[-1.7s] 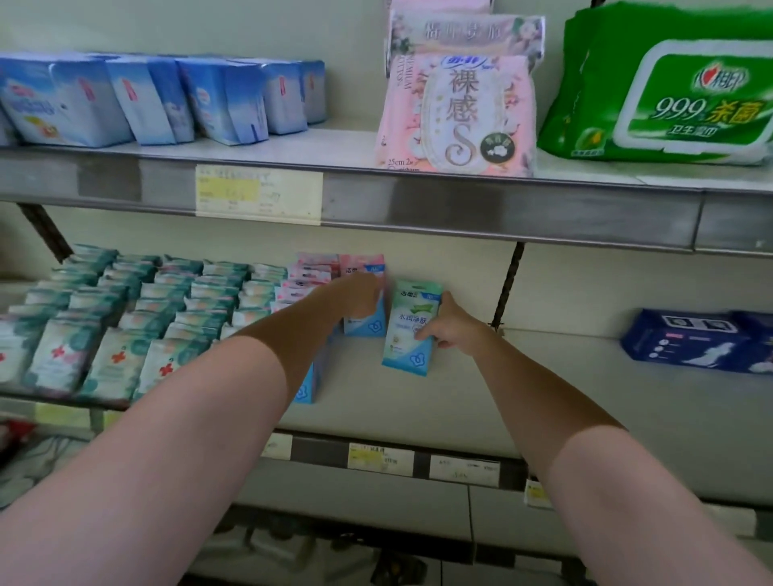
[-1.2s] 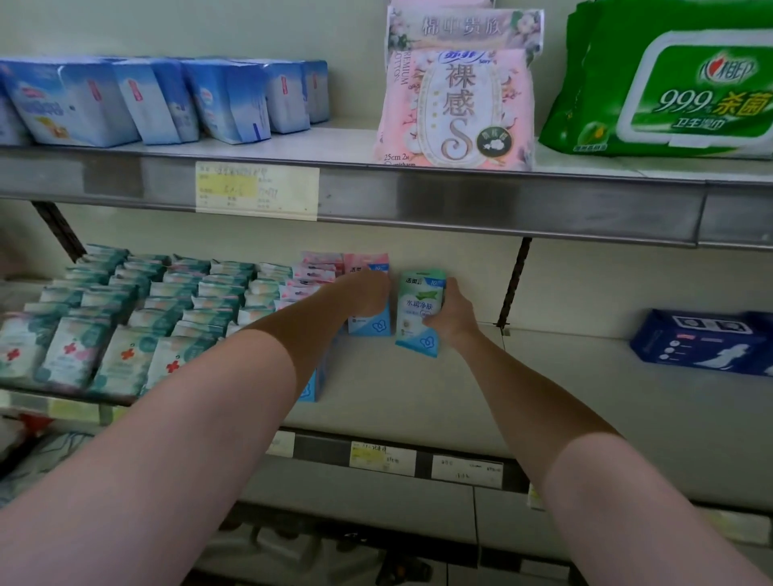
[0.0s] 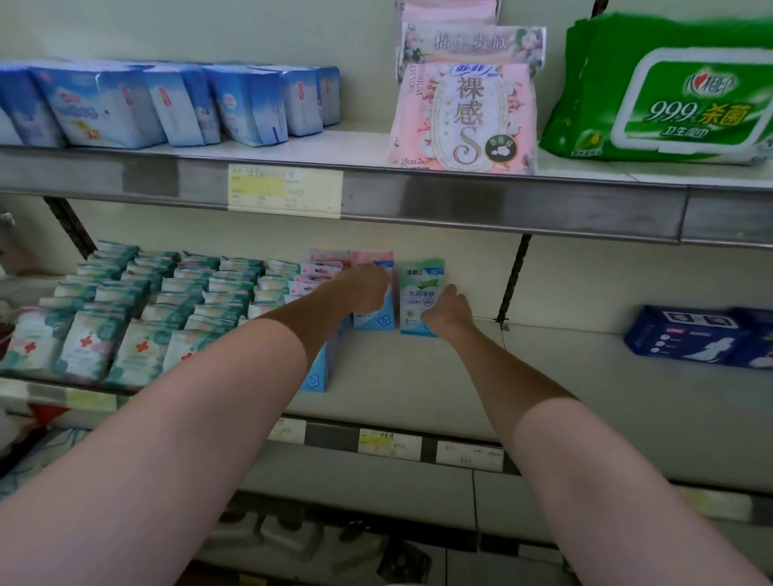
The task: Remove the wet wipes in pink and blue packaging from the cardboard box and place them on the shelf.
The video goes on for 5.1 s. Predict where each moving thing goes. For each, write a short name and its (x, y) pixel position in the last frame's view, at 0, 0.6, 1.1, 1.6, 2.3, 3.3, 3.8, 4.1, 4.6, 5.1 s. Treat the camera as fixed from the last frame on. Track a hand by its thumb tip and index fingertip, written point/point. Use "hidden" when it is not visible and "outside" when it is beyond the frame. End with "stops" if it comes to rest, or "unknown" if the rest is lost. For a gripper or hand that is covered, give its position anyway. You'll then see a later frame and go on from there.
left hand: (375, 293)/(376, 291) (238, 380)/(250, 366) outside outside outside outside outside outside outside outside
right hand: (427, 316)/(440, 299) (287, 396)/(292, 388) outside/(5, 569) outside outside outside outside outside outside outside

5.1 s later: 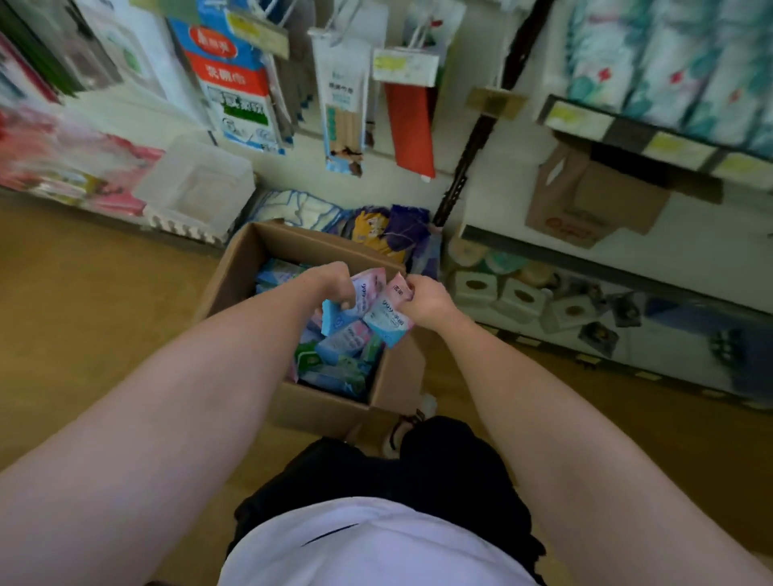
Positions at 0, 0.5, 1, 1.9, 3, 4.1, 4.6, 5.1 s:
pink and blue wet wipes pack: (354, 300) (491, 278) (678, 259) outside outside outside outside outside
pink and blue wet wipes pack: (389, 309) (541, 298) (733, 286) outside outside outside hidden hidden
left hand: (343, 310)/(338, 304) (497, 296)/(489, 282) (699, 271)/(693, 260) outside outside outside outside outside
right hand: (395, 293)/(403, 301) (560, 283)/(565, 284) (749, 275)/(749, 269) outside outside outside outside outside

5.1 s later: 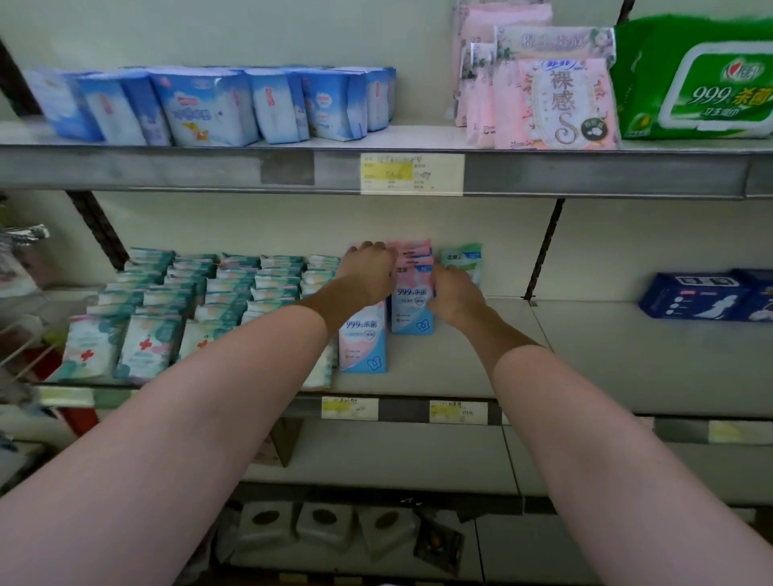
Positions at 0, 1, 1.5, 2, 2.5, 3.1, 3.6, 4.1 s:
left hand: (384, 273)/(387, 262) outside outside outside outside outside outside outside
right hand: (433, 299)/(433, 281) (55, 580)/(54, 560) outside outside outside outside outside outside

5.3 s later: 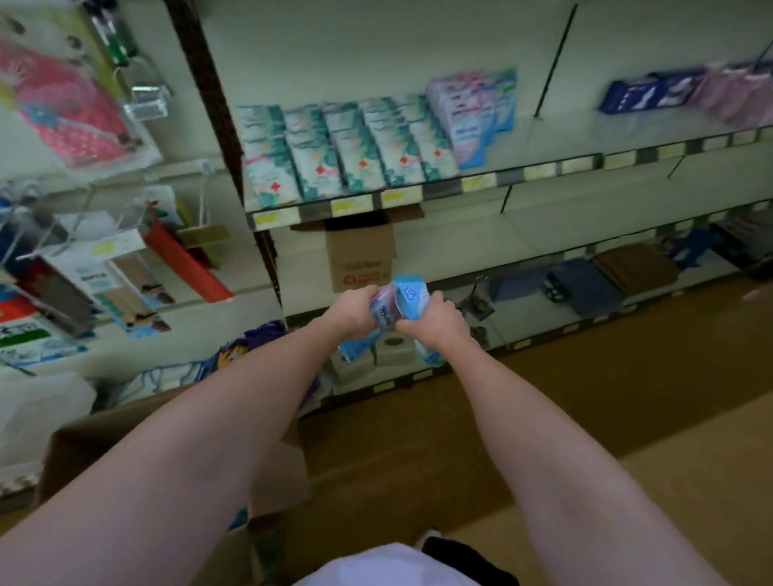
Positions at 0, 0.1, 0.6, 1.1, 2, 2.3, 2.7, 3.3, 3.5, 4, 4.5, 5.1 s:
pink and blue wet wipes pack: (371, 321) (399, 308) (440, 252) (454, 207) (493, 125) (504, 121) (510, 119) (511, 118) (512, 119) (518, 118) (510, 115) (509, 112)
green and blue wet wipes pack: (417, 313) (442, 299) (487, 252) (494, 204) (518, 124) (522, 128) (524, 124) (519, 116) (522, 114) (537, 102) (514, 105) (505, 110)
left hand: (381, 322)/(380, 308) (406, 311)/(405, 295) (441, 251)/(442, 241) (455, 205)/(455, 198) (506, 115)/(494, 100) (507, 118)/(497, 95) (507, 116)/(497, 86) (506, 117)/(496, 86) (507, 119)/(498, 88) (512, 119)/(506, 94) (502, 115)/(496, 85) (502, 114)/(496, 85)
right hand: (396, 326)/(428, 306) (423, 313)/(453, 295) (473, 266)/(496, 250) (480, 214)/(502, 205) (505, 136)/(526, 117) (512, 133)/(526, 119) (510, 124)/(527, 107) (517, 129)/(525, 105) (521, 127)/(525, 104) (539, 97)/(535, 79) (524, 103)/(513, 82) (511, 107)/(515, 100)

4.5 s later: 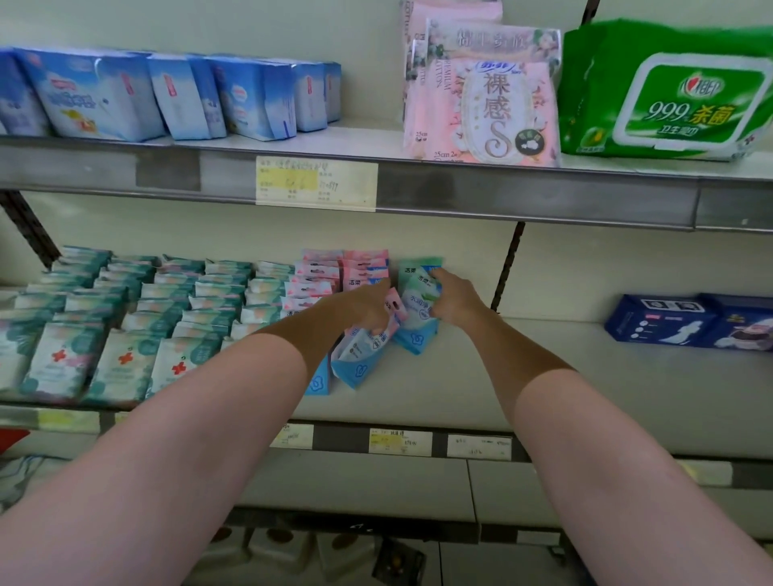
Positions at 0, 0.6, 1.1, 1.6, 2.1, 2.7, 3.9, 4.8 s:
pink and blue wet wipes pack: (366, 338) (368, 333) (370, 339) (366, 336) (365, 332) (365, 326) (265, 373) hidden
left hand: (372, 330)/(390, 279) (376, 326)/(392, 278) (378, 321)/(395, 287) (369, 329)/(366, 306) (354, 302)/(370, 290) (350, 306)/(366, 269) outside outside
right hand: (433, 310)/(430, 275) (428, 305)/(442, 296) (409, 333)/(414, 328) (408, 335)/(416, 334) (413, 335)/(423, 328) (408, 330)/(415, 330) outside/(11, 579) outside

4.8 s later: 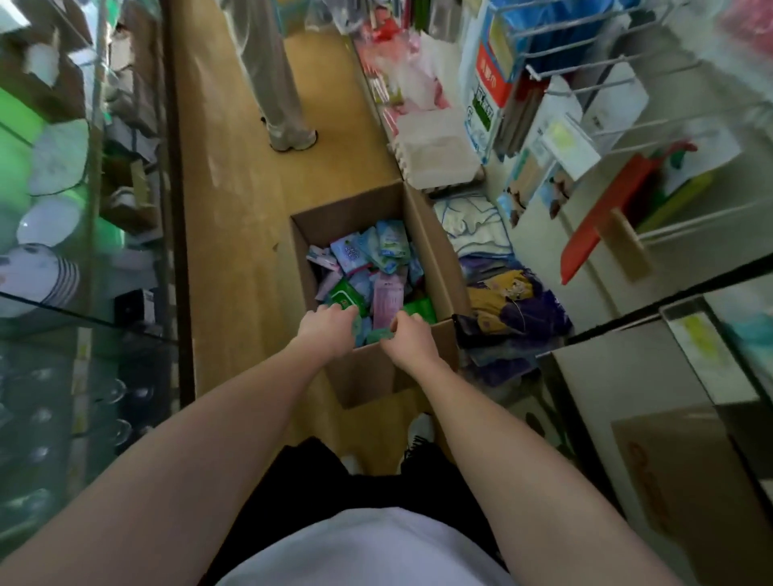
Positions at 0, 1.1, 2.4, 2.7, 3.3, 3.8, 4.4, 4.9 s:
pink and blue wet wipes pack: (386, 300) (386, 300) (381, 303) (378, 302) (371, 286) (383, 285) (579, 476) outside
pink and blue wet wipes pack: hidden hidden (394, 284) (388, 284) (400, 285) (430, 299) (648, 546) outside
left hand: (347, 330)/(351, 315) (360, 275)/(368, 267) (374, 304)/(373, 292) (369, 305)/(366, 300) (373, 290)/(366, 287) (399, 288)/(388, 284) (607, 461)/(601, 464) outside
right hand: (383, 340)/(392, 331) (388, 298)/(402, 294) (396, 286)/(408, 291) (389, 287)/(398, 285) (398, 282)/(406, 277) (422, 288)/(441, 293) (659, 541)/(660, 538) outside

